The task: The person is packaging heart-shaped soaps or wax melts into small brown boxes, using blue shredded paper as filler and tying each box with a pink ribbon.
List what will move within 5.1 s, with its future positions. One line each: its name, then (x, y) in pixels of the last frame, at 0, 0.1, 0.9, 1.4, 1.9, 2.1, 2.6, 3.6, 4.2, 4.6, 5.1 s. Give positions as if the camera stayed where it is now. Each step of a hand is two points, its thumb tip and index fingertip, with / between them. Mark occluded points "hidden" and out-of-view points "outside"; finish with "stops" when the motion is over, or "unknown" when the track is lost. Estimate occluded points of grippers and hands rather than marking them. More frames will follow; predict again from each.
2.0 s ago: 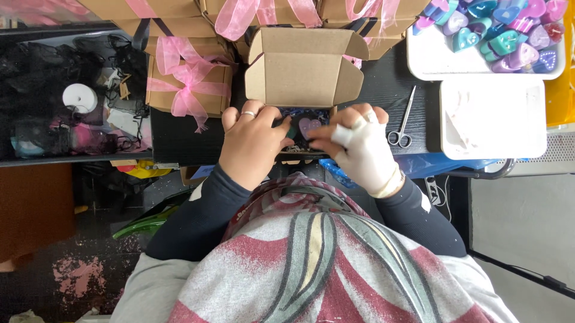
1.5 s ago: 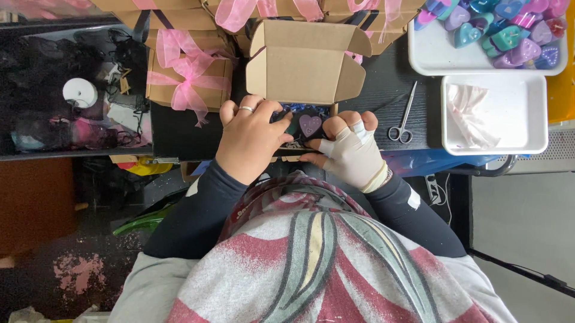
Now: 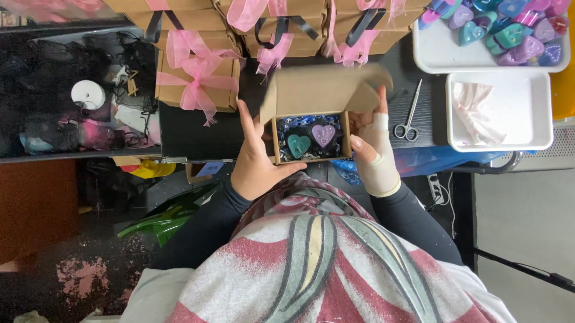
small brown cardboard box: (313, 126) (315, 144) (319, 172) (320, 160) (318, 168) (318, 169) (322, 135) (326, 118) stops
blue plastic bag: (422, 161) (422, 161) (422, 161) (422, 161) (422, 161) (422, 161) (422, 161) (401, 175) (405, 187) (398, 173) (400, 170)
left hand: (303, 166)/(238, 102) (306, 173)/(240, 105) (308, 207)/(301, 152) (305, 185)/(260, 121) (295, 187)/(279, 136) (298, 189)/(283, 167) (292, 150)/(314, 139) (350, 209)/(358, 207) (343, 167)/(352, 151) (342, 173)/(356, 155) (346, 173)/(359, 151)
right hand: (353, 141)/(380, 81) (353, 152)/(367, 92) (337, 197)/(342, 152) (328, 186)/(384, 130) (340, 194)/(373, 150) (342, 192)/(368, 171) (343, 165)/(360, 149) (373, 200)/(368, 193) (365, 220)/(371, 202) (374, 165)/(373, 164) (384, 169)/(386, 170)

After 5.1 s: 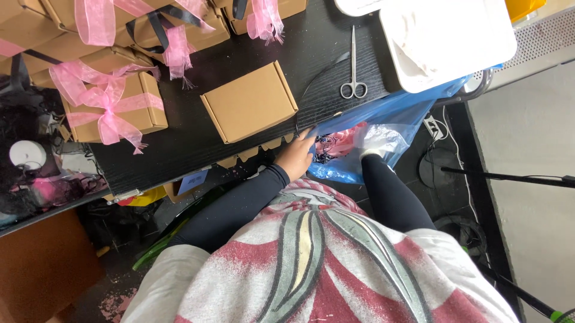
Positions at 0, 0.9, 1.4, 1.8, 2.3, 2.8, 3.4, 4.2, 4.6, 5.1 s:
small brown cardboard box: (249, 101) (249, 101) (249, 101) (249, 101) (249, 101) (249, 101) (249, 101) (242, 99) (221, 122) (252, 149)
sheer pink ribbon: hidden hidden hidden hidden (334, 145) (314, 170) (270, 187) (220, 177) (245, 218) (219, 229)
blue plastic bag: (373, 133) (376, 133) (375, 136) (373, 136) (378, 130) (259, 169) stops
left hand: (310, 154)/(317, 128) (313, 154)/(318, 129) (312, 151)/(317, 128) (312, 151)/(318, 126) (311, 160)/(318, 133) (294, 196)/(290, 188) (225, 195)/(224, 195) (195, 189)/(208, 184) (220, 161)/(244, 167) (219, 162)/(234, 131)
right hand: (365, 133)/(368, 134) (359, 138)/(366, 136) (373, 141)/(373, 133) (367, 134)/(376, 134) (344, 172)/(334, 157) (338, 167)/(329, 148) (320, 160)/(320, 153) (254, 139)/(231, 69) (232, 165)/(213, 92) (254, 112)/(237, 89)

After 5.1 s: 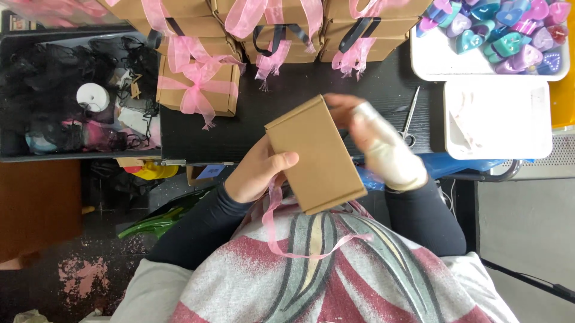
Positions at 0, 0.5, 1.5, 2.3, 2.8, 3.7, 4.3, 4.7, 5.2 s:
small brown cardboard box: (315, 154) (301, 164) (304, 139) (293, 133) (293, 133) (305, 144) (307, 143) (305, 140) (301, 139)
sheer pink ribbon: (270, 215) (266, 209) (283, 187) (331, 132) (356, 137) (358, 139) (362, 137) (359, 121) (346, 134)
left hand: (294, 156)/(305, 134) (281, 156)/(302, 130) (300, 130)/(280, 109) (270, 134)/(257, 67) (363, 143)/(377, 78) (323, 190)/(349, 132) (326, 188)/(343, 133) (338, 170)/(336, 132) (326, 144)/(339, 120)
right hand: (360, 125)/(331, 101) (334, 154)/(302, 131) (350, 135)/(339, 108) (342, 124)/(336, 105) (325, 141)/(319, 136) (387, 119)/(372, 133) (413, 121)/(419, 90) (343, 191)/(333, 117) (283, 201)/(258, 157)

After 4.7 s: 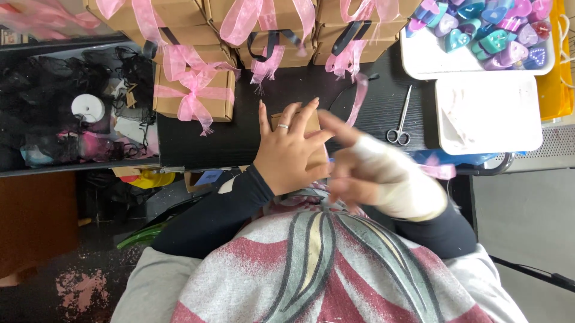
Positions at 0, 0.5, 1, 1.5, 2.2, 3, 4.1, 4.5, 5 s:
small brown cardboard box: (300, 142) (297, 141) (303, 144) (309, 146) (319, 139) (328, 142) (369, 150) (378, 155) (380, 144)
sheer pink ribbon: (352, 121) (340, 134) (332, 159) (328, 166) (309, 152) (318, 150) (339, 156) (348, 162) (363, 146)
left hand: (334, 169)/(331, 132) (322, 145)/(333, 121) (320, 139)/(331, 107) (328, 142)/(333, 105) (306, 131)/(303, 100) (307, 135)/(308, 106) (275, 167)/(293, 168) (280, 153)/(300, 167) (303, 161)/(315, 156)
right hand: (340, 190)/(327, 118) (281, 202)/(255, 160) (376, 202)/(371, 189) (350, 133)/(348, 107) (326, 120)/(341, 113) (349, 162)/(356, 168) (412, 148)/(406, 155) (421, 150)/(417, 153) (426, 137)/(417, 135)

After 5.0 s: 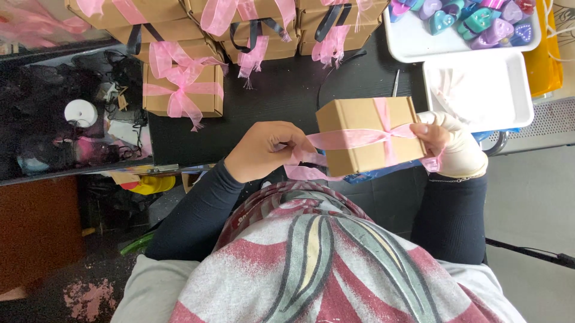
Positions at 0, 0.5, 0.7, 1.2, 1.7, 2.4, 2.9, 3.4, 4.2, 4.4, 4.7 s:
small brown cardboard box: (372, 135) (327, 146) (316, 145) (282, 174) (281, 169) (299, 130) (298, 127) (296, 125) (302, 117) (305, 117) (316, 118)
sheer pink ribbon: (355, 138) (331, 148) (317, 148) (280, 180) (280, 175) (298, 132) (306, 129) (311, 128) (311, 124) (312, 123) (316, 125)
left hand: (295, 157)/(307, 151) (285, 146)/(309, 132) (272, 131)/(307, 130) (230, 163)/(277, 155) (229, 156)/(272, 147) (289, 127)/(277, 103) (292, 125)/(264, 87) (316, 177)/(323, 168) (300, 128)/(292, 113) (300, 119)/(297, 99) (304, 132)/(309, 115)
right hand: (419, 126)/(410, 125) (369, 137)/(367, 147) (364, 145)/(354, 144) (330, 187)/(331, 178) (329, 175)/(333, 175) (335, 138)/(347, 138) (326, 136)/(338, 131) (330, 129)/(337, 125) (333, 133)/(338, 127) (332, 140)/(337, 135) (337, 134)/(339, 132)

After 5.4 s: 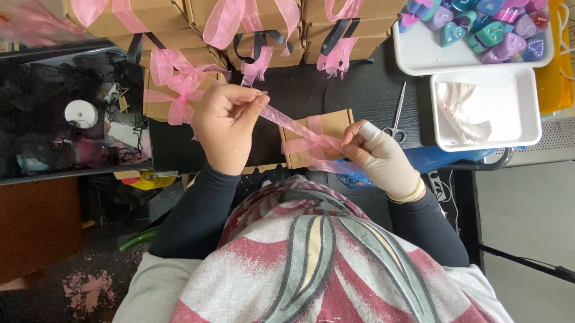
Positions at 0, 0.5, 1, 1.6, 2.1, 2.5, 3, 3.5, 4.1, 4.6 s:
small brown cardboard box: (318, 139) (318, 139) (316, 139) (317, 141) (321, 143) (320, 142) (316, 142) (305, 127) (306, 132) (306, 132)
sheer pink ribbon: (316, 140) (316, 146) (316, 144) (312, 138) (317, 140) (320, 142) (317, 139) (305, 134) stops
left hand: (263, 98)/(251, 94) (291, 128)/(279, 127) (313, 155)/(305, 139) (310, 144)/(303, 144) (311, 147)/(310, 143) (309, 145)/(312, 142) (312, 143)/(310, 144) (294, 127)/(300, 124) (305, 152)/(309, 109) (266, 152)/(274, 122)
right hand: (343, 149)/(345, 146) (351, 145)/(352, 144) (359, 157)/(360, 157) (340, 160)/(336, 160) (339, 157)/(337, 146) (373, 142)/(368, 138) (312, 168)/(323, 147) (328, 182)/(330, 172) (341, 152)/(342, 112) (349, 139)/(343, 117)

